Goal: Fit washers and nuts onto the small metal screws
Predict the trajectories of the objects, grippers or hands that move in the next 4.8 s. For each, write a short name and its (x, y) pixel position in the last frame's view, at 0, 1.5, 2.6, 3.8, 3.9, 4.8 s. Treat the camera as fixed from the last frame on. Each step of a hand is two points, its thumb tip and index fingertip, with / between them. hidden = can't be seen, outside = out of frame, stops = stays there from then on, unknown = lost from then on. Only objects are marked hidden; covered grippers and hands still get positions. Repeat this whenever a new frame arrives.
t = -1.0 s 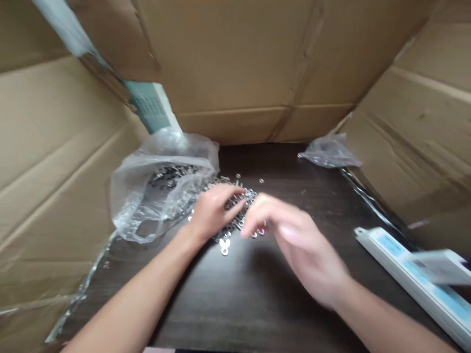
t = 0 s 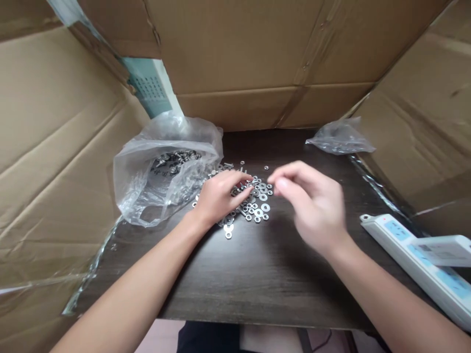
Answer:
right hand: (274, 172)/(266, 180) (256, 175)/(262, 190) (254, 179)/(252, 186) stops

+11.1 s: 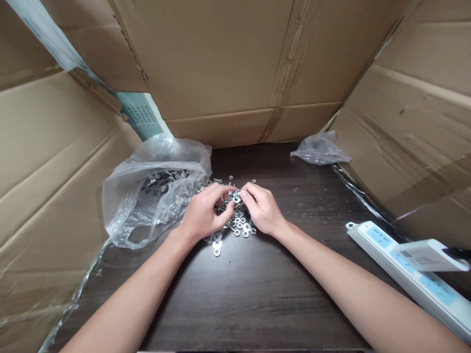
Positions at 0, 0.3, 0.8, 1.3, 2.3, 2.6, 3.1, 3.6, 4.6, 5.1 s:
left hand: (231, 202)/(237, 192) (224, 200)/(235, 190) (234, 202)/(233, 200) (234, 201)/(232, 200) (235, 202)/(237, 195) stops

